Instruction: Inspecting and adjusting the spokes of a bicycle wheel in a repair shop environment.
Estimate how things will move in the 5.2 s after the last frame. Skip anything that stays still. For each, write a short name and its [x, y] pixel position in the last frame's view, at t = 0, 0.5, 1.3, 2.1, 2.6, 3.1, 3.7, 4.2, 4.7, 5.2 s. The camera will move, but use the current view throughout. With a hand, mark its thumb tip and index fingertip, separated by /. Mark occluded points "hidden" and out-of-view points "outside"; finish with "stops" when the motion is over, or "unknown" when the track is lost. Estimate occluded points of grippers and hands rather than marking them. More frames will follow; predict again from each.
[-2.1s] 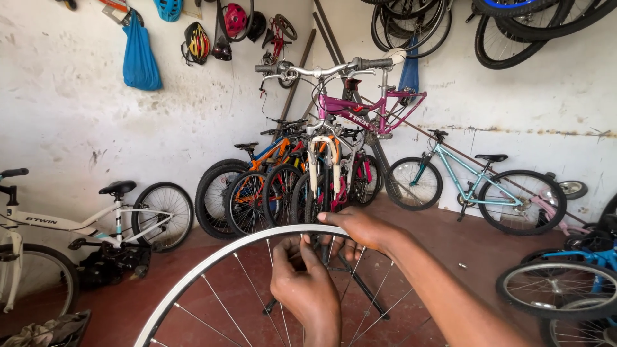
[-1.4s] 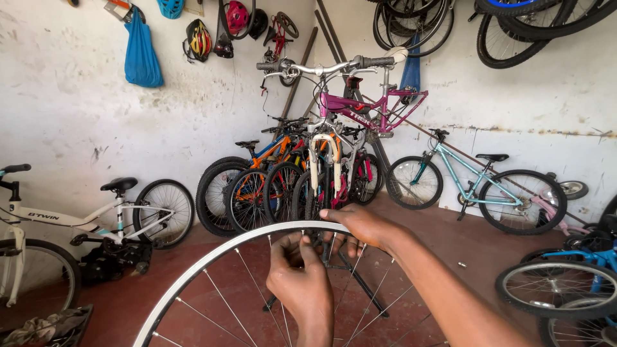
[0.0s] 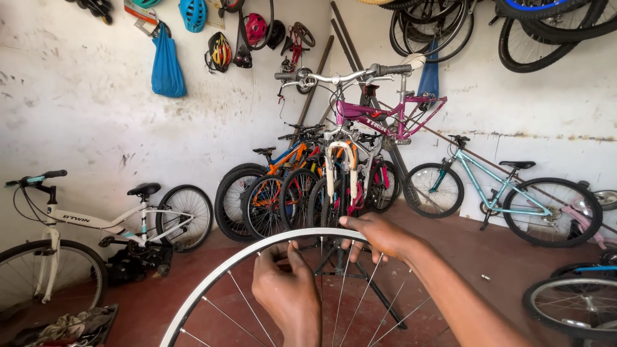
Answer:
silver-rimmed spoked bicycle wheel without tire: [333, 308] [330, 308] [330, 305] [333, 309] [337, 310] [334, 312] [344, 312] [300, 310] [342, 310] [340, 308]
left hand: [290, 253]/[290, 255] [283, 250]/[298, 252] [284, 252]/[301, 242] [289, 249]/[307, 243] [305, 249]/[307, 249] [304, 251]/[316, 248] [309, 250]/[303, 248] [335, 242]/[338, 251] [314, 247]/[307, 249] [328, 246]/[326, 242]
right hand: [343, 220]/[347, 249] [345, 220]/[348, 247] [347, 221]/[350, 247] [354, 223]/[356, 235] [360, 225]/[359, 245] [367, 226]/[366, 240] [393, 239]/[393, 275] [421, 260]/[421, 297] [433, 266]/[427, 299] [443, 261]/[429, 298]

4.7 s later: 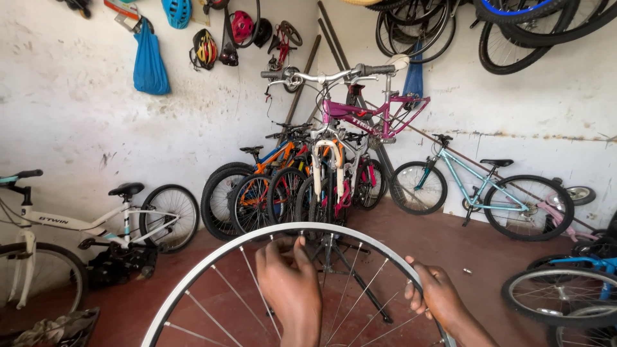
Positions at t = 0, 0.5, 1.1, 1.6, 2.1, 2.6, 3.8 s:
silver-rimmed spoked bicycle wheel without tire: [328, 307] [325, 304] [272, 303] [280, 314] [284, 319] [282, 320] outside
left hand: [298, 245]/[292, 247] [312, 244]/[310, 239] [312, 248]/[312, 241] [313, 239]/[329, 242] [315, 252]/[320, 244] [316, 240]/[320, 242] [312, 243]/[328, 245]
right hand: [415, 261]/[409, 293] [424, 256]/[411, 292] [302, 193]/[309, 227] [312, 200]/[320, 231] [317, 199]/[338, 228] [326, 206]/[342, 227] [313, 218]/[328, 239]

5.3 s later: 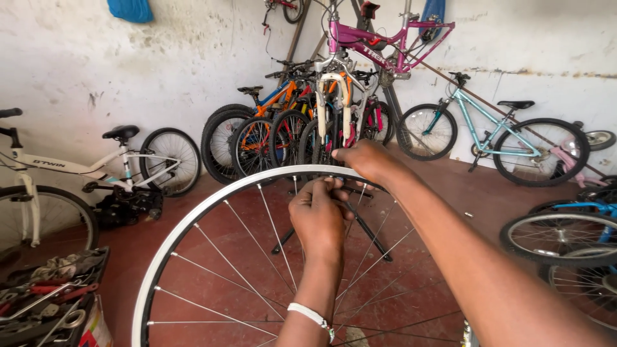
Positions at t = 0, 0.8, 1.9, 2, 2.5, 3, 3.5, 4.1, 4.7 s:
silver-rimmed spoked bicycle wheel without tire: [294, 284] [277, 268] [307, 258] [306, 258] [305, 260] [300, 258] [301, 259] [303, 259] [311, 265]
left hand: [325, 185]/[340, 186] [297, 185]/[298, 190] [263, 190]/[264, 194] [266, 190]/[265, 192] [237, 200]/[234, 203] [236, 200]/[241, 209] [241, 202]/[249, 202] [232, 195]/[252, 199] [274, 180]/[287, 181]
right hand: [338, 154]/[347, 170] [341, 158]/[350, 176] [342, 154]/[348, 161] [342, 154]/[351, 162] [342, 154]/[350, 164] [346, 156]/[353, 173] [364, 157]/[386, 175] [394, 157]/[408, 188] [431, 183]/[438, 221]

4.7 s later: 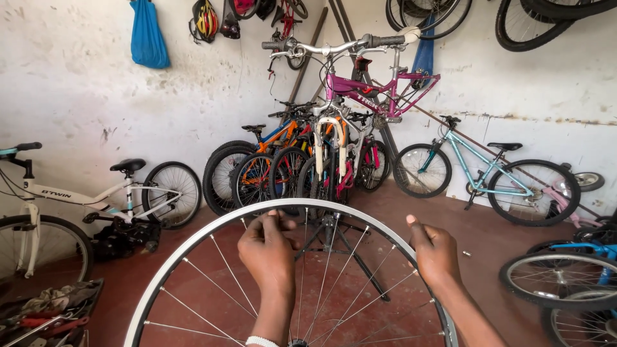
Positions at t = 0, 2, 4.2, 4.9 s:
silver-rimmed spoked bicycle wheel without tire: [304, 294] [312, 293] outside [256, 298]
left hand: [272, 215]/[283, 215] [174, 343]/[184, 346] [228, 277]/[223, 315] [59, 331]/[92, 339]
right hand: [412, 219]/[419, 254] [421, 323]/outside outside [392, 343]/[389, 335]

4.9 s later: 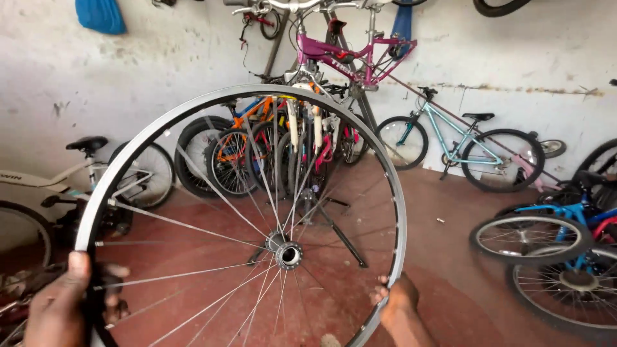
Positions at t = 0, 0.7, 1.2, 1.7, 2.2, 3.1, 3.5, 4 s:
silver-rimmed spoked bicycle wheel without tire: [260, 236] [292, 225] [333, 210] [299, 250] [279, 223] [285, 233] [287, 240] [288, 221]
left hand: [77, 257]/[110, 267] [139, 204]/[142, 202] [229, 306]/[252, 306] [229, 186]/[230, 209] [313, 120]/[285, 154] [326, 119]/[314, 147] [317, 125]/[315, 141] [307, 112]/[304, 137]
right hand: [397, 280]/[394, 273] [433, 266]/[431, 254] [386, 320]/[384, 315] unknown

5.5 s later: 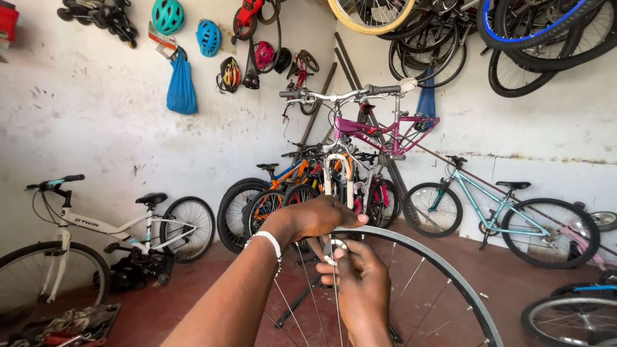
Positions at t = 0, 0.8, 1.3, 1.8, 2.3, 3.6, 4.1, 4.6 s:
silver-rimmed spoked bicycle wheel without tire: [326, 308] [327, 318] [328, 319] [325, 326] [315, 322] [316, 321] [332, 326] [333, 331]
round metal spoke wrench: [334, 252] [331, 255] [333, 254] [330, 255] [329, 255] [343, 250] stops
left hand: [367, 220]/[356, 229] [366, 222]/[347, 236] [363, 226]/[348, 242] [362, 226]/[350, 238] [362, 226]/[350, 239] [344, 225]/[343, 238] stops
right hand: [339, 256]/[337, 245] [335, 260]/[330, 247] [337, 260]/[329, 251] [318, 260]/[315, 259] [320, 267]/[340, 262] [341, 261]/[331, 261] [352, 261]/[352, 264] [337, 260]/[335, 261]

